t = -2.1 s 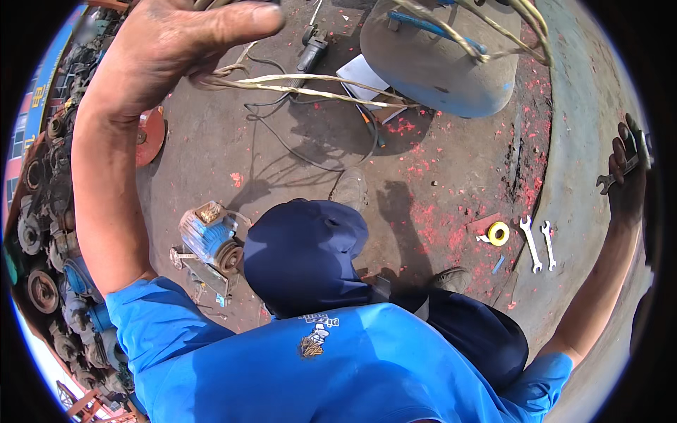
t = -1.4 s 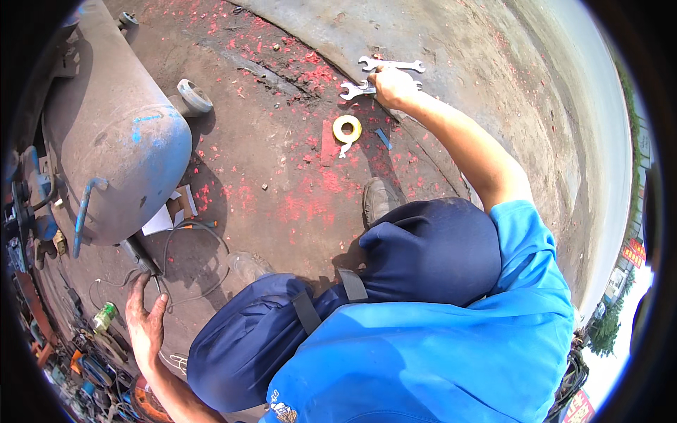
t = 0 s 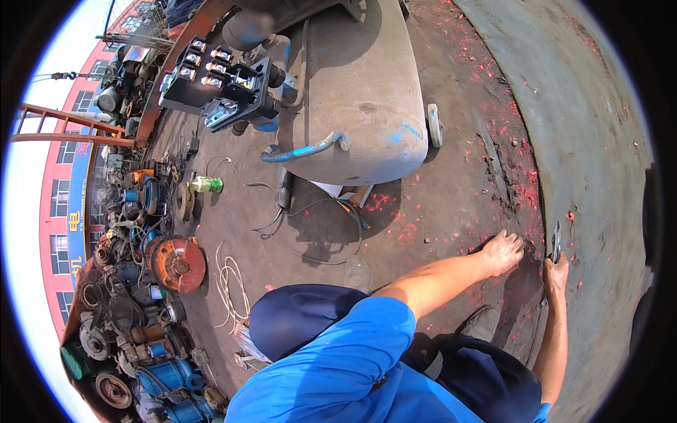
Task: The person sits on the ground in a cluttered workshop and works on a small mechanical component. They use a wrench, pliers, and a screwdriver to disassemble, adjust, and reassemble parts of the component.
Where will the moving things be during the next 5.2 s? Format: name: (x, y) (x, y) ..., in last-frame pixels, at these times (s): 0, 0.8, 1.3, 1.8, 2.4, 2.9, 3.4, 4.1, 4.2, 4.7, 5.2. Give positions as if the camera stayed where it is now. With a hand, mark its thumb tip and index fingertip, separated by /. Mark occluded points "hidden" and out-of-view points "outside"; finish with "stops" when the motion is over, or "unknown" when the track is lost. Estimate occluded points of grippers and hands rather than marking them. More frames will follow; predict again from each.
large silver wrench: (556, 243) (460, 245) (425, 248) (398, 249) (399, 249) (410, 254) stops
medium silver wrench: hidden (459, 239) hidden hidden hidden (419, 254) stops
yellow thread tape spool: hidden (350, 246) (369, 236) stops
small white cardboard box: (341, 191) (341, 191) (327, 176) (340, 176) (302, 202) (307, 208) (311, 170) (304, 174) stops
grey angle grinder: (285, 188) (285, 188) (285, 188) (285, 188) (285, 188) (285, 188) (285, 188) (285, 170) (284, 169) hidden hidden
left hand: (506, 263)/(515, 252) (352, 259)/(348, 232) (348, 214)/(330, 188) (342, 198)/(348, 160) (293, 221)/(283, 186) (306, 230)/(289, 202) (312, 185)/(288, 166) (294, 181)/(284, 180) (293, 179)/(282, 176) (274, 256)/(261, 251) (330, 363)/(327, 362)
right hand: (550, 260)/(553, 260) (475, 254)/(478, 238) (433, 262)/(439, 247) (398, 245)/(403, 238) (399, 251)/(402, 242) (396, 250)/(399, 241) (400, 255)/(402, 242) (411, 246)/(413, 234) (412, 244)/(413, 232) (409, 244)/(405, 236) (409, 235)/(406, 230)

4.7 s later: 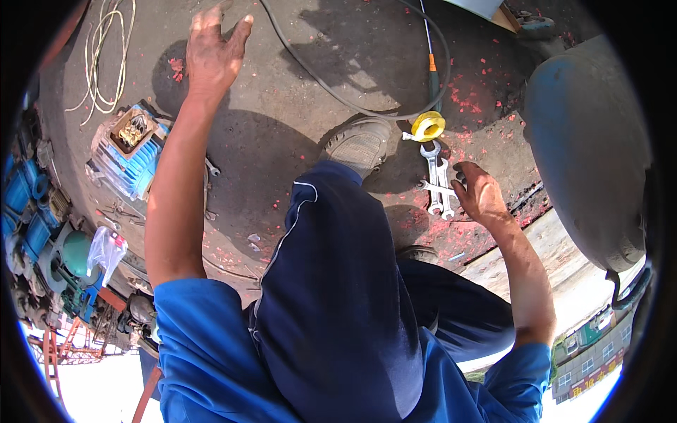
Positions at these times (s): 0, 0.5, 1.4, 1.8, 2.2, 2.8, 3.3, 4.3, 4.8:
small dark wrench: (437, 188) (437, 188) (472, 169) (463, 172) stops
yellow thread tape spool: (427, 126) (427, 126) (427, 126) (422, 135) (484, 162) (444, 211) (451, 200) (419, 168) (434, 194)
small white cardboard box: (484, 8) (484, 8) (484, 8) (484, 8) (484, 8) (484, 8) (484, 8) hidden outside
left hand: (247, 24)/(224, 2) (238, 215)/(230, 209) (354, 253)/(348, 246) (349, 250)/(344, 243) (329, 247)/(325, 242) (307, 229)/(305, 224) (388, 103)/(400, 77) unknown
right hand: (457, 184)/(458, 169) (467, 179)/(466, 168) (472, 179)/(478, 166) (437, 123)/(448, 111) (487, 150)/(491, 135) (447, 218)/(450, 198) (454, 202)/(461, 192) (414, 177)/(428, 160) (421, 195)/(436, 178)

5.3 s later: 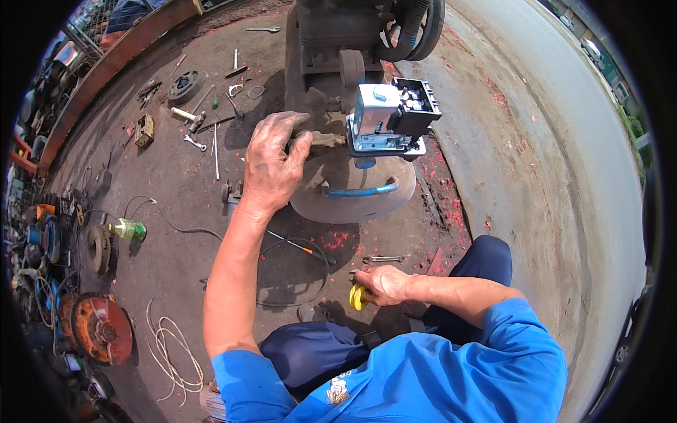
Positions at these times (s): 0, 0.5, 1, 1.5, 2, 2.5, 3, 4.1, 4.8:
yellow thread tape spool: (358, 296) (377, 322) (441, 383) (534, 267) (544, 273) (530, 301) (529, 260) (462, 329) (420, 383)
black switch cover with red button: hidden hidden outside outside outside hidden hidden hidden (428, 24)
left hand: (310, 141)/(304, 121) (335, 166)/(337, 133) outside outside outside (225, 3)/outside (600, 258)/(524, 197) (480, 315)/(446, 303) (416, 384)/(395, 365)
right hand: (367, 298)/(364, 284) (383, 321)/(381, 307) (466, 388)/(469, 352) (566, 239)/(549, 223) (572, 245)/(554, 232) (563, 280)/(543, 261) (565, 235)/(549, 211) outside (489, 33)/outside

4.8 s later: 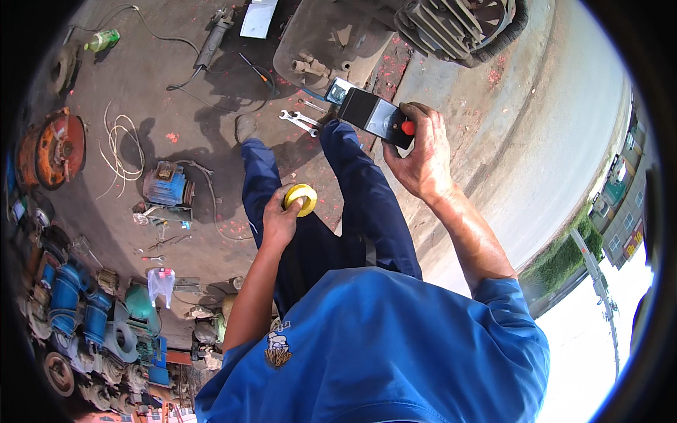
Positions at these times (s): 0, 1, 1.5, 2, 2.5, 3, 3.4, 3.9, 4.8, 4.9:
yellow thread tape spool: (300, 200) (305, 206) (307, 204) (319, 199) (316, 188) (344, 217) (322, 234) (335, 252) (312, 265) (312, 265)
black switch cover with red button: (378, 117) (354, 103) (356, 103) (357, 102) (504, 1) outside outside hidden hidden hidden
left hand: (300, 200)/(294, 188) (305, 205)/(299, 194) (308, 203)/(303, 191) (320, 198)/(315, 187) (320, 188)/(311, 176) (345, 216)/(334, 206) (322, 235)/(312, 225) (332, 261)/(321, 244) (309, 269)/(305, 259) (309, 269)/(307, 258)
right hand: (391, 140)/(406, 103) (359, 126)/(365, 95) (360, 131)/(378, 95) (360, 135)/(370, 98) (496, 34)/(525, 8) outside outside (343, 255)/(340, 237) (326, 269)/(328, 257) (327, 271)/(328, 258)

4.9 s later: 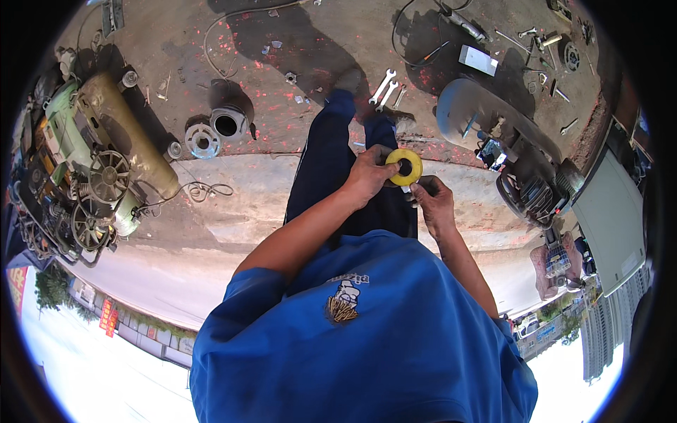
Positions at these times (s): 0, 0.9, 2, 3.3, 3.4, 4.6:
yellow thread tape spool: (403, 167) (383, 160) (524, 321) (481, 396) (484, 388) (479, 399)
small brass valve fitting: (301, 100) (299, 100) (553, 311) (489, 379) (492, 376) (489, 385)
left hand: (400, 166)/(397, 157) (308, 103)/(297, 103) (537, 301)/(545, 281) (485, 404)/(501, 396) (486, 402)/(501, 396) (481, 395)/(494, 408)
right hand: (410, 187)/(413, 181) (383, 160)/(381, 155) (530, 296)/(548, 301) (487, 397)/(495, 397) (491, 389)/(496, 389) (484, 397)/(498, 406)

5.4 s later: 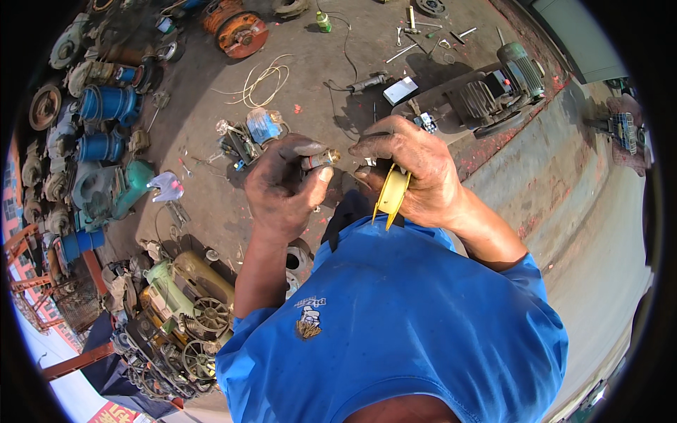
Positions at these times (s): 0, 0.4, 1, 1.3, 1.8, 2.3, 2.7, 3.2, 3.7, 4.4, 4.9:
yellow thread tape spool: (392, 194) (377, 195) (404, 136) (397, 139) (426, 111) (433, 106) (411, 121) (400, 144) (409, 172) (364, 133) (354, 146)
small brass valve fitting: (322, 160) (335, 171) (322, 157) (332, 170) (297, 184) (275, 193) (286, 179) (366, 159) (374, 182) (342, 150) (302, 102)
left hand: (327, 174)/(314, 150) (342, 175)/(339, 156) (311, 164)/(329, 144) (365, 173)/(357, 151) (318, 180)/(313, 173) (291, 182)/(284, 174) (303, 168)/(308, 157) (379, 159)/(368, 146) (383, 180)/(379, 179) (352, 148)/(353, 152) (305, 95)/(306, 99)
right hand: (358, 182)/(360, 155) (364, 173)/(368, 154) (372, 116)/(369, 116) (369, 115)/(368, 119) (417, 95)/(400, 106) (416, 91)/(408, 90) (389, 113)/(389, 112) (380, 138)/(378, 129) (396, 166)/(393, 166) (353, 129)/(355, 131) (351, 143)/(354, 142)

